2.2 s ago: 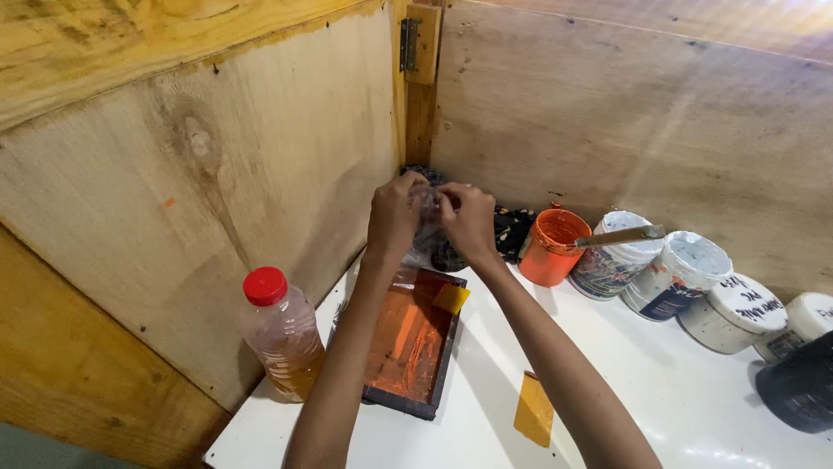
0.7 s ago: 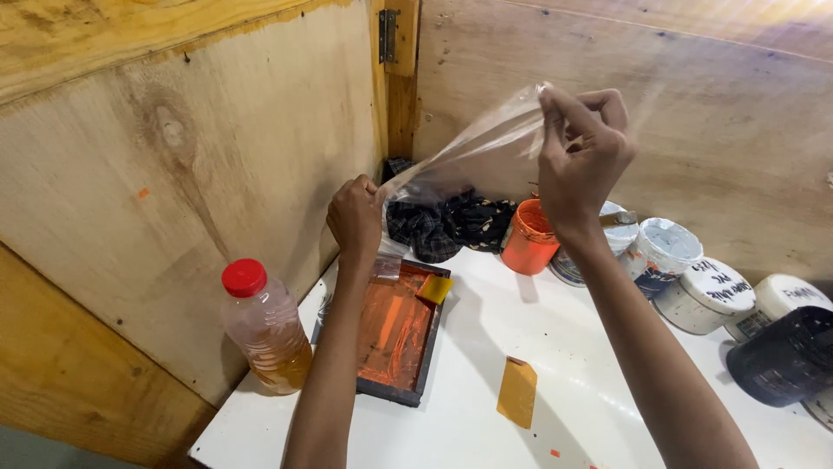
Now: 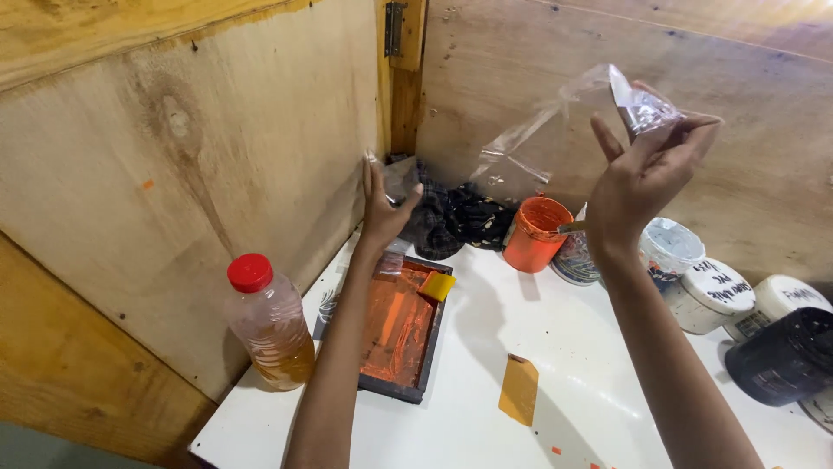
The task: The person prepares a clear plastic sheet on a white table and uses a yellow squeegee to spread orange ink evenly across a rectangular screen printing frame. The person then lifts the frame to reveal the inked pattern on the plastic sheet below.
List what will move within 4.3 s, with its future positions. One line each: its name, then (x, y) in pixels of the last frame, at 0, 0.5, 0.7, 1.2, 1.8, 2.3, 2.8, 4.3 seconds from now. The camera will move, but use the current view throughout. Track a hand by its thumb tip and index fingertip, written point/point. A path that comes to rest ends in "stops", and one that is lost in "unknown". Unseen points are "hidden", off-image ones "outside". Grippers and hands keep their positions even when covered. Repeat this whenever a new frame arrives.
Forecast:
clear plastic sheet: (573, 104) (524, 144) (518, 158) (514, 170) (505, 186) (508, 194) (719, 270) (651, 452)
crinkled clear plastic sheet: (394, 202) (389, 218) (393, 221) (395, 222) (372, 214) (366, 219) (375, 227) (375, 227)
left hand: (420, 187)/(371, 155) (413, 261)/(371, 206) (404, 250)/(368, 206) (370, 207)/(383, 202) (385, 243)/(392, 220) (380, 195)/(396, 172) (577, 280)/(578, 268) (540, 424)/(553, 389)
right hand: (664, 121)/(662, 124) (611, 158)/(603, 155) (598, 167)/(595, 169) (592, 178)/(592, 185) (562, 207)/(571, 203) (577, 215)/(569, 219) outside outside

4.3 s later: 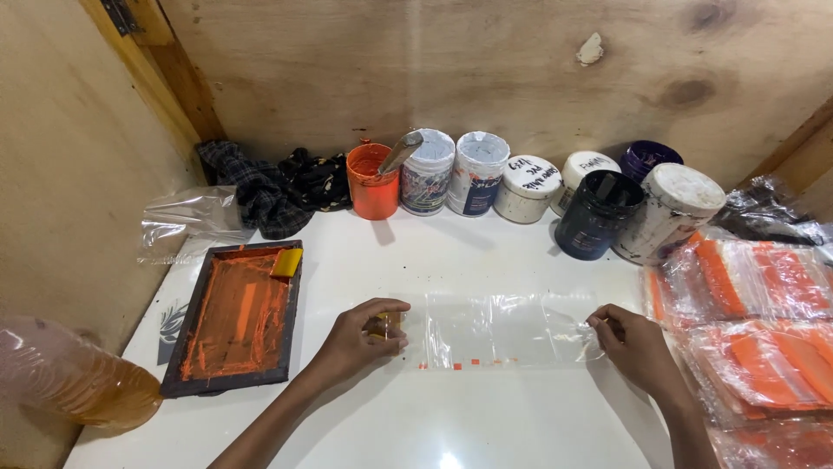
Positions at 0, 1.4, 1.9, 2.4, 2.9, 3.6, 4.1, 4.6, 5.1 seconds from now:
left hand: (405, 345)/(410, 311) (400, 337)/(404, 305) (397, 335)/(405, 303) (399, 336)/(405, 302) (398, 332)/(406, 313) (415, 343)/(423, 311) (415, 351)/(414, 311) (378, 305)/(376, 273) (235, 270)/(199, 266)
right hand: (593, 322)/(592, 336) (599, 329)/(598, 332) (598, 327)/(599, 331) (599, 325)/(601, 328) (598, 328)/(601, 332) (536, 332)/(534, 300) (535, 340)/(552, 297) (569, 315)/(586, 282) (305, 360)/(319, 315)

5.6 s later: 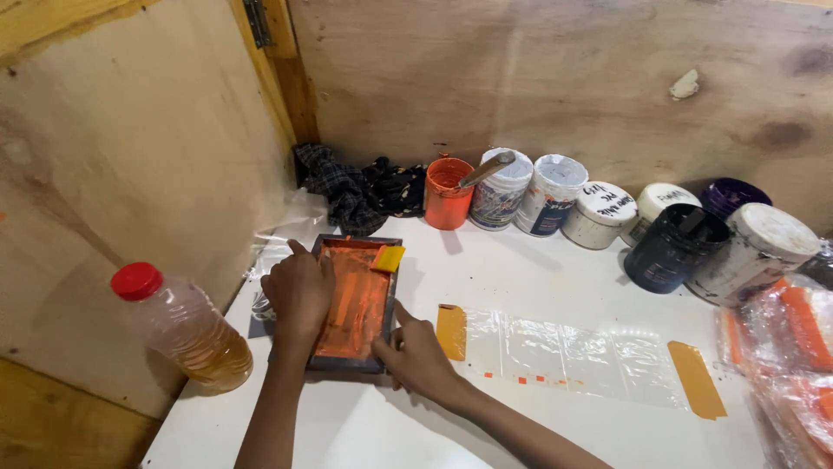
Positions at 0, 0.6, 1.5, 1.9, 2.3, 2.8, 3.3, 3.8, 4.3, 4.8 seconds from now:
screen printing frame: (349, 302) (479, 345) (491, 350) stops
yellow squeegee: (387, 258) (519, 293) (525, 303) (525, 303) (526, 303) (524, 304) (521, 303) (522, 297) (512, 295) (505, 286)
left hand: (324, 257)/(289, 241) (438, 301)/(442, 281) (453, 304)/(455, 284) (455, 304)/(456, 288) (454, 306)/(456, 288) (446, 297)/(443, 268) (442, 296)/(460, 269) (444, 297)/(459, 270) (447, 302)/(462, 277) (449, 303)/(464, 275)
right hand: (374, 339)/(399, 374) (523, 399)/(534, 344) (533, 395)/(540, 353) (537, 394)/(542, 354) (535, 395)/(539, 358) (550, 356)/(553, 327) (521, 328)/(528, 297) (514, 315)/(528, 284) (507, 294)/(511, 287) (515, 286)/(510, 282)

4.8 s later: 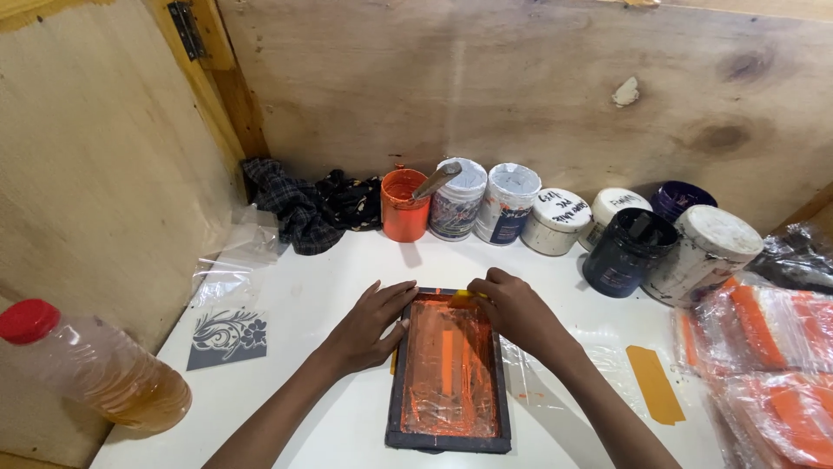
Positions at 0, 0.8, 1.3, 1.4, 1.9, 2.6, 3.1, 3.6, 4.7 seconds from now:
yellow squeegee: (463, 298) (462, 303) (459, 309) (459, 309) (457, 325) (462, 320) (461, 321) (448, 307) (442, 313)
right hand: (474, 298)/(470, 294) (473, 311)/(467, 304) (485, 320)/(470, 310) (486, 323)/(470, 313) (487, 345)/(472, 333) (472, 318)/(465, 310) (468, 332)/(464, 321) (461, 311)/(455, 299) (456, 318)/(449, 316)

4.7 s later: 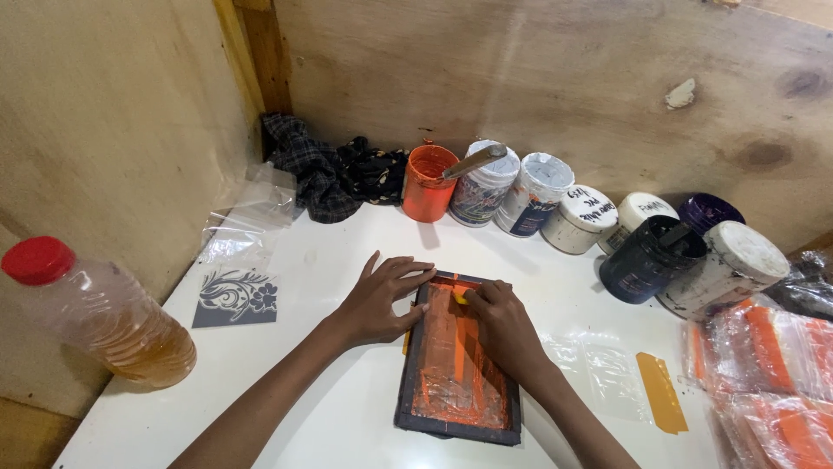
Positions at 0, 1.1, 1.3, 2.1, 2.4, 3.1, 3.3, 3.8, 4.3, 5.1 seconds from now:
yellow squeegee: (461, 298) (454, 390) (460, 388) (473, 359) (473, 353) (467, 396) (469, 396) (463, 372) (465, 341) (474, 295)
right hand: (474, 305)/(465, 302) (475, 401)/(460, 384) (468, 399)/(464, 383) (475, 366)/(474, 359) (485, 347)/(470, 322) (468, 389)/(457, 378) (465, 402)/(464, 376) (462, 370)/(463, 357) (466, 340)/(466, 325) (478, 295)/(477, 281)

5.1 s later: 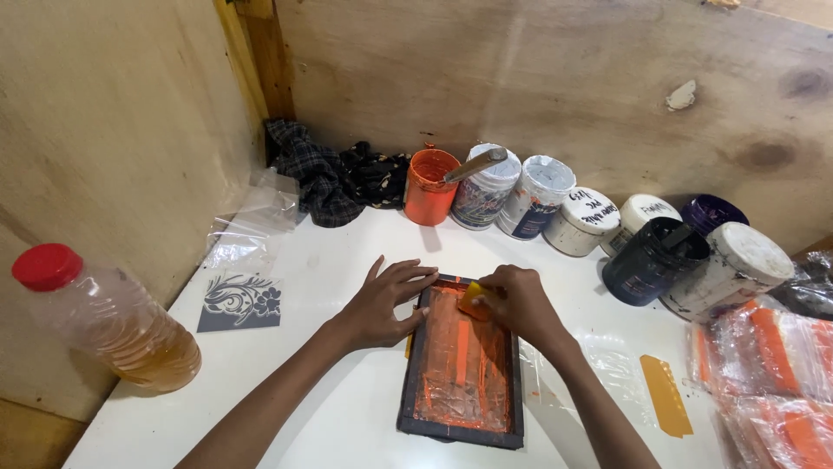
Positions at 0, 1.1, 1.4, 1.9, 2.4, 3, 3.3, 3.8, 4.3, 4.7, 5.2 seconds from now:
yellow squeegee: (475, 298) (466, 384) (464, 346) (468, 301) (474, 294) (496, 306) stops
left hand: (428, 313)/(436, 278) (427, 313)/(437, 276) (427, 313)/(437, 278) (426, 311)/(437, 277) (427, 314)/(437, 279) (427, 313)/(437, 279) (426, 312)/(439, 282) (424, 298)/(430, 265) (426, 311)/(425, 283) (428, 315)/(431, 297) (425, 317)/(426, 297)
right hand: (479, 299)/(478, 285) (464, 382)/(463, 371) (467, 345)/(463, 331) (472, 298)/(471, 289) (478, 291)/(484, 286) (501, 301)/(520, 300) (515, 297)/(544, 322) (537, 342)/(531, 310) (535, 346)/(531, 310) stops

